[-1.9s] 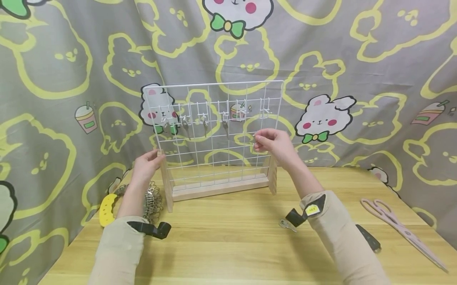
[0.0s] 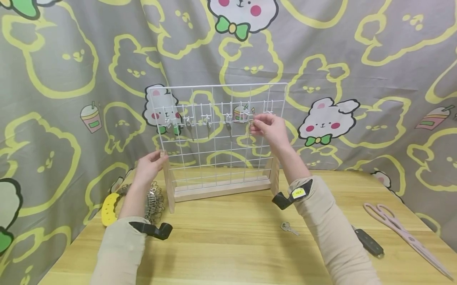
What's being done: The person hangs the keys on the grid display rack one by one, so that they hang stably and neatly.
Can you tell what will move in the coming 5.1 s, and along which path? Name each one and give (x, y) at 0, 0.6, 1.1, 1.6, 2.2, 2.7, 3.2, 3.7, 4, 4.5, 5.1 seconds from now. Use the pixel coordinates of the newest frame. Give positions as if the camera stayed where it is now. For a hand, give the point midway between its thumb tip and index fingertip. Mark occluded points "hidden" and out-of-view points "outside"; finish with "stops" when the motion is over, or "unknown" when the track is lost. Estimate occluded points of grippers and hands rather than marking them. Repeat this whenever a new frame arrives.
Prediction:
right hand: (254, 120) (259, 140) (275, 165) (288, 194) (290, 218) (290, 226) (288, 227) (287, 228) (287, 228) (288, 222) (293, 215)

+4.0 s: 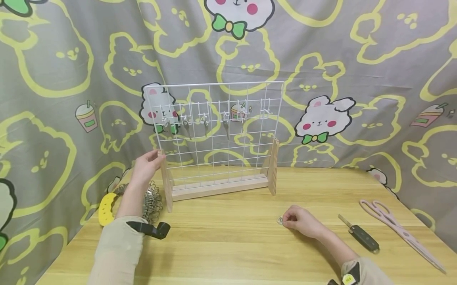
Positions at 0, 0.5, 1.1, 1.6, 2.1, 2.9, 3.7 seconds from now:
small silver key on a ring: (282, 222) (285, 225) (286, 222) (285, 202) (283, 175) (273, 136) (268, 126)
right hand: (285, 226) (286, 219) (290, 212) (290, 194) (289, 165) (275, 122) (273, 112)

